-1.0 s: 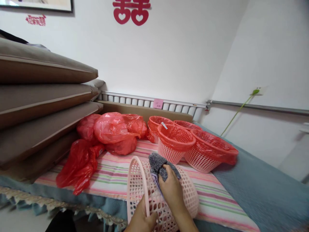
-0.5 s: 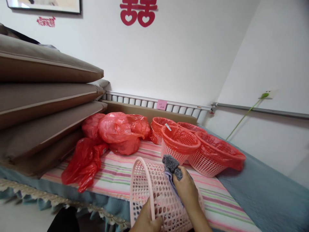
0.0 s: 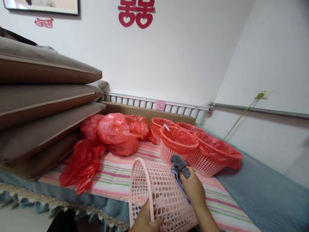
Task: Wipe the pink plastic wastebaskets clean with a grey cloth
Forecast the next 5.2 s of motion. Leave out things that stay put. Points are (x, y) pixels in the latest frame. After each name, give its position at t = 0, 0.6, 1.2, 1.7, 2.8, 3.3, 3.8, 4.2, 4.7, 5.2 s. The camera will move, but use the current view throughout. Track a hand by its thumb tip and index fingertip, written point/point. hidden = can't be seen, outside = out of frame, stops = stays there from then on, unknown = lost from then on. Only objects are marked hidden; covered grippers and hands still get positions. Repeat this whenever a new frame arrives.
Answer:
grey cloth: (179, 168) (173, 168) (178, 171) (182, 172) (171, 168) stops
left hand: (164, 221)/(159, 195) (163, 219)/(158, 194) (166, 223)/(161, 196) (164, 202)/(163, 190) (164, 209)/(163, 195) (165, 214)/(167, 201) (166, 217)/(166, 200) (166, 220)/(170, 201) (165, 218)/(173, 202) (165, 218)/(173, 200)
right hand: (182, 172)/(184, 168) (174, 172)/(176, 167) (182, 178)/(182, 170) (185, 179)/(186, 173) (176, 174)/(176, 168) (176, 176)/(177, 169) stops

